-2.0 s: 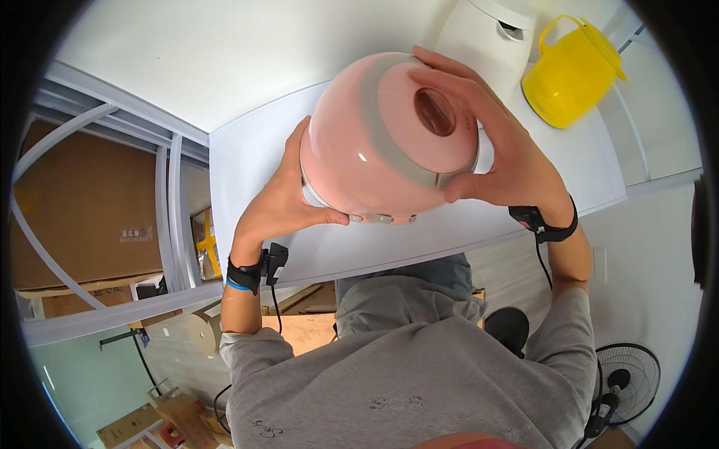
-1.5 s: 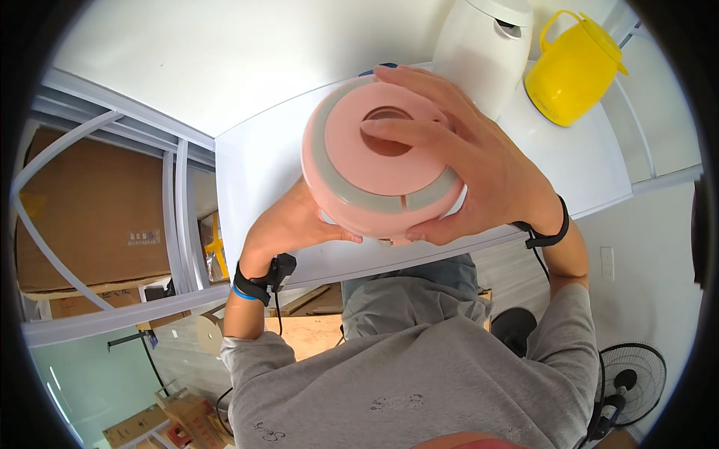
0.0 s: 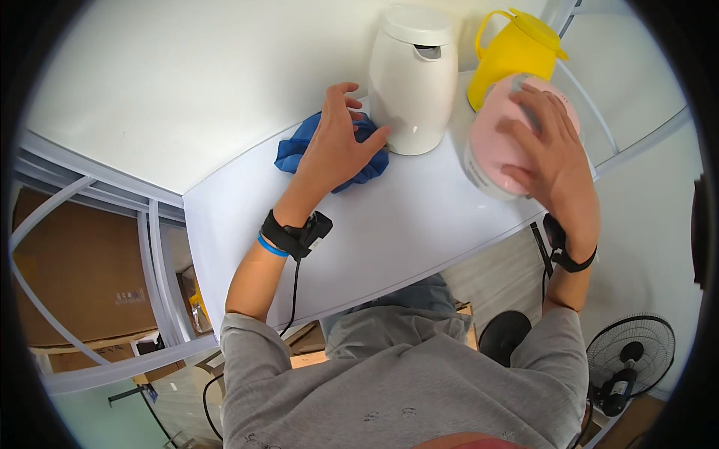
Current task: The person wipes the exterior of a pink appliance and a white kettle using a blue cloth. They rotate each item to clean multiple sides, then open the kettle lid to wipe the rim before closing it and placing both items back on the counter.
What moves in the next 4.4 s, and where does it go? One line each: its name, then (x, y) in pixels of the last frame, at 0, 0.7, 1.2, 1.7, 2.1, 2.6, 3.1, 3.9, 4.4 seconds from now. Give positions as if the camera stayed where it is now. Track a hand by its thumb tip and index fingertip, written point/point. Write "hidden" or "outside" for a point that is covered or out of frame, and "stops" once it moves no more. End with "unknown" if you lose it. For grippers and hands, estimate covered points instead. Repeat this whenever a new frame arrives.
pink electric lunch box: (520, 137) (533, 126) stops
white kettle: (412, 81) (408, 79) (346, 98) (275, 122) (273, 126) (263, 115) (257, 116) (271, 106) (261, 109)
blue cloth: (330, 153) (330, 153) (330, 153) (330, 153) (330, 153) (276, 233) (383, 68) (364, 142) (338, 104)
left hand: (387, 132)/(354, 88) (396, 140)/(369, 76) (339, 182)/(315, 105) (269, 167)/(252, 118) (267, 171)/(256, 120) (257, 161)/(230, 97) (278, 139)/(267, 71) (282, 143)/(263, 75) (283, 141)/(256, 71)
right hand: (518, 163)/(508, 127) (419, 128)/(456, 56) (374, 136)/(396, 53) (339, 156)/(345, 102) (302, 235)/(254, 212) (327, 224)/(298, 225) (400, 60)/(371, 26) (370, 127)/(337, 95) (328, 85)/(310, 39)

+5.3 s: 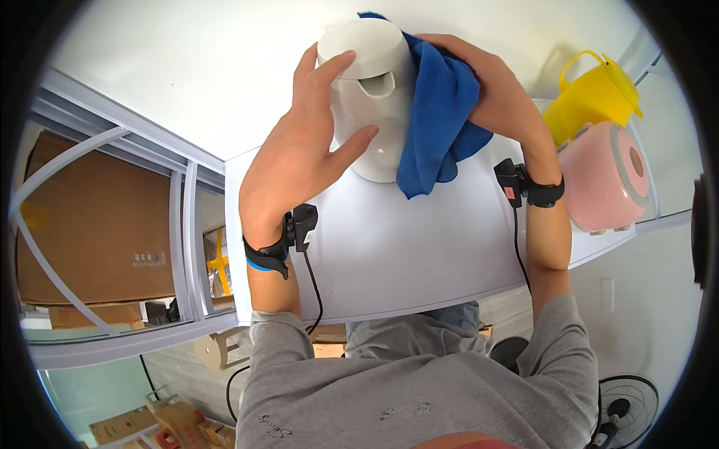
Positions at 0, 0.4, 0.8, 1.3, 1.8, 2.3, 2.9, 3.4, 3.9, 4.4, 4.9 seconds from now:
white kettle: (371, 101) (371, 105) (375, 107) (365, 110) (356, 114) (348, 113) (352, 113) (357, 120) (356, 126) stops
blue cloth: (439, 114) (422, 146) (431, 167) (422, 129) (413, 179) (413, 136) (413, 167) (441, 93) (434, 113) (436, 127) (440, 148)
left hand: (369, 132)/(345, 52) (374, 136)/(343, 58) (377, 139)/(387, 71) (357, 125)/(375, 101) (313, 116)/(338, 105) (351, 119)/(295, 64) (345, 123)/(301, 59) (340, 145)/(314, 63) (334, 155)/(313, 61) (327, 158)/(309, 64) (356, 156)/(310, 61)
right hand: (437, 94)/(413, 42) (422, 128)/(399, 57) (441, 138)/(411, 96) (426, 105)/(403, 38) (431, 161)/(395, 108) (415, 111)/(389, 52) (419, 145)/(390, 89) (452, 75)/(430, 35) (418, 96)/(415, 50) (414, 83)/(399, 54) (444, 139)/(410, 93)

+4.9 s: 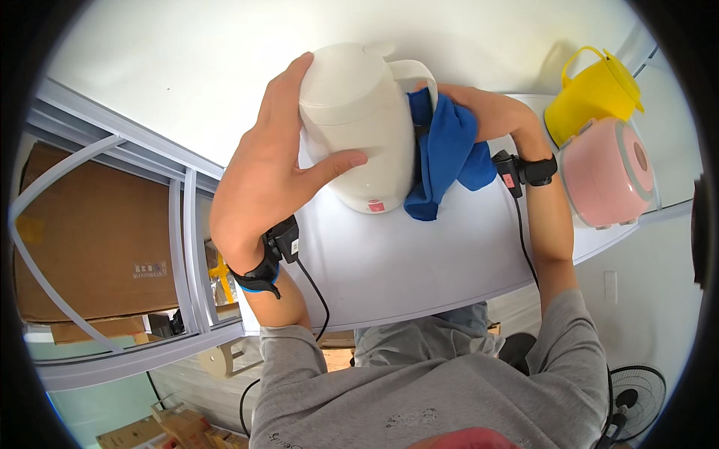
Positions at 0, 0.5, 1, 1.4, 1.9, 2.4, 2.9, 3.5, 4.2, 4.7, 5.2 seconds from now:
white kettle: (359, 127) (358, 125) (356, 124) (354, 130) (362, 133) (363, 132) (363, 133) (353, 124) (356, 116) stops
blue cloth: (447, 148) (460, 100) (441, 159) (445, 125) (442, 151) (437, 114) (445, 155) (460, 143) (435, 118) (439, 158) (441, 140)
left hand: (363, 159)/(313, 60) (354, 159)/(317, 56) (352, 159)/(313, 56) (353, 171)/(311, 66) (367, 176)/(309, 78) (372, 177)/(306, 79) (368, 173)/(311, 75) (332, 153)/(318, 59) (341, 152)/(323, 65) (349, 147)/(325, 63) (346, 142)/(335, 56)
right hand: (449, 138)/(412, 92) (456, 76)/(443, 40) (445, 131)/(412, 101) (437, 85)/(415, 53) (428, 113)/(410, 95) (419, 97)/(397, 56) (439, 122)/(427, 109) (478, 115)/(426, 94) (415, 115)/(388, 55) (447, 130)/(402, 103) (427, 131)/(392, 72)

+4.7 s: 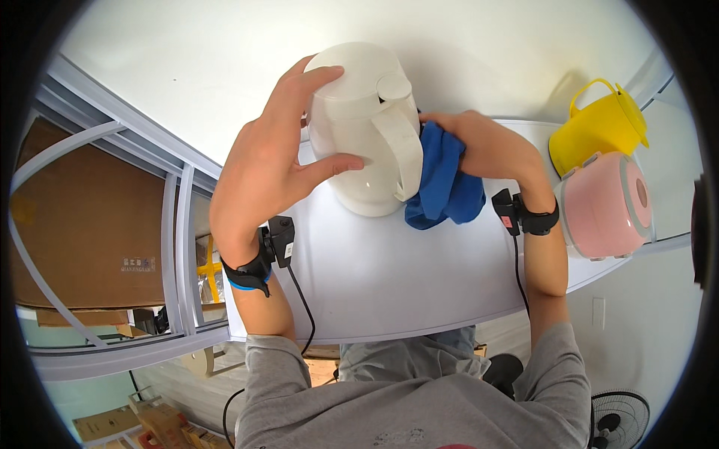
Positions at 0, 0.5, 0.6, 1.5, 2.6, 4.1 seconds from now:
white kettle: (364, 127) (369, 127) (371, 126) (376, 122) (373, 129) (386, 136)
blue cloth: (443, 180) (447, 163) (445, 182) (444, 167) (438, 183) (460, 139)
left hand: (355, 162)/(341, 73) (353, 157)/(352, 67) (352, 157)/(352, 66) (386, 191)/(349, 59) (342, 193)/(342, 73) (302, 140)/(356, 72)
right hand: (453, 152)/(411, 120) (434, 152)/(405, 88) (439, 165)/(403, 110) (433, 150)/(404, 82) (427, 153)/(399, 95) (456, 106)/(439, 66)

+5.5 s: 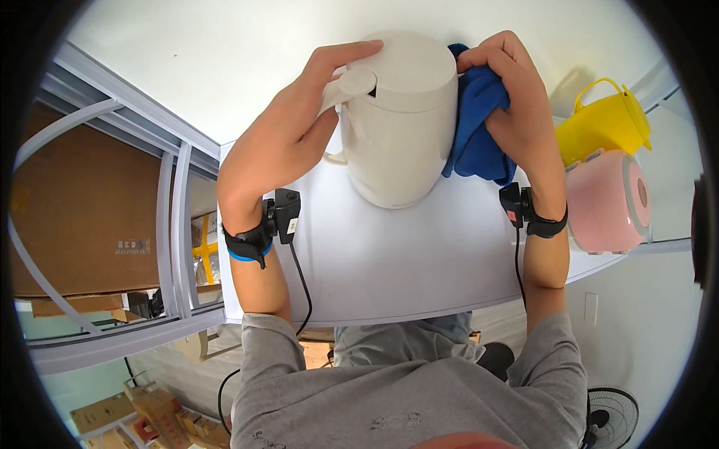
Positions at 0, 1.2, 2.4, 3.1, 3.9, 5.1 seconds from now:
white kettle: (397, 119) (352, 124) (323, 137) (319, 127) (337, 125) (342, 136)
blue cloth: (480, 123) (455, 180) (438, 162) (433, 189) (411, 97) (416, 142)
left hand: (313, 113)/(369, 51) (286, 130)/(284, 57) (267, 166)/(238, 103) (265, 164)/(243, 122) (331, 170)/(327, 79) (321, 184)/(337, 90)
right hand: (488, 91)/(465, 63) (454, 158)/(414, 125) (428, 127)/(398, 85) (442, 198)/(407, 154) (419, 97)/(399, 55) (420, 131)/(397, 96)

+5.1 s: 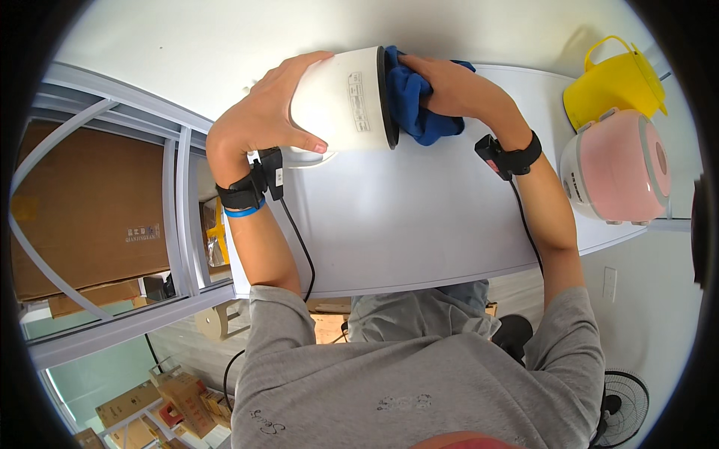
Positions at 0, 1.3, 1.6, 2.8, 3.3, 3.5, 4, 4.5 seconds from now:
blue cloth: (418, 103) (429, 115) (426, 95) (430, 98) (434, 134) (432, 119) (428, 101) (439, 141)
right hand: (422, 92)/(394, 59) (428, 95)/(386, 84) (436, 70)/(388, 53) (442, 66)/(396, 50) (435, 113)/(398, 112) (436, 88)/(397, 84) (430, 66)/(394, 42) (436, 114)/(409, 101)

